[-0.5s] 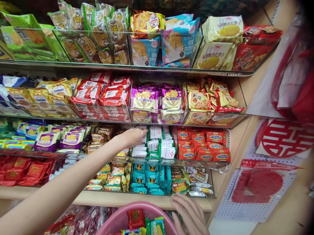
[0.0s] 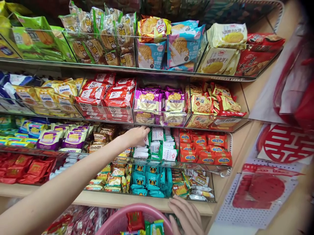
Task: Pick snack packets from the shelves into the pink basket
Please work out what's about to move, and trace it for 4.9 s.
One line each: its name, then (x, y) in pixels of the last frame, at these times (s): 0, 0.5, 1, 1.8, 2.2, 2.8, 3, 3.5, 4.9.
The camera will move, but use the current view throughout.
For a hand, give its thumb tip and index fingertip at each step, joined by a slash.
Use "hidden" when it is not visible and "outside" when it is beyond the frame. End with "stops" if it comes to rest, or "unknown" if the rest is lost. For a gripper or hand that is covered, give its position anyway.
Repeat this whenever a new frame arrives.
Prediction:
white and green snack packet: (147, 138) (156, 138) (156, 146) (156, 148) (154, 149) (154, 149) (154, 149) (154, 149) hidden
white and green snack packet: (158, 134) (158, 134) (158, 134) (158, 134) (158, 134) (157, 134) (158, 133) (157, 136) (157, 149)
left hand: (143, 144)/(147, 134) (156, 142)/(154, 138) (152, 149)/(155, 143) (156, 150)/(155, 140) (159, 149)/(156, 142) (151, 135)/(154, 133) (156, 137)/(157, 131) (153, 138)/(155, 136) (155, 150)/(155, 150)
right hand: (173, 215)/(169, 205) (174, 173)/(169, 164) (163, 151)/(163, 144) (165, 153)/(167, 148) (164, 153)/(165, 146) (157, 149)/(157, 146) (157, 149)/(157, 145) (158, 149)/(159, 145) (163, 153)/(160, 146)

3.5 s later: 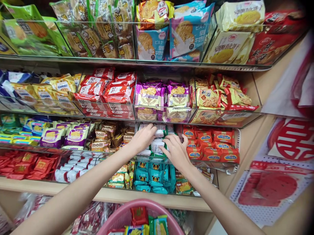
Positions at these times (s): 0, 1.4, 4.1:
white and green snack packet: (159, 133) (160, 146) (157, 145)
left hand: (155, 135)/(157, 132) (158, 147)/(157, 147) unknown
right hand: (161, 146)/(162, 142) (166, 150)/(163, 143) (154, 145)/(157, 134)

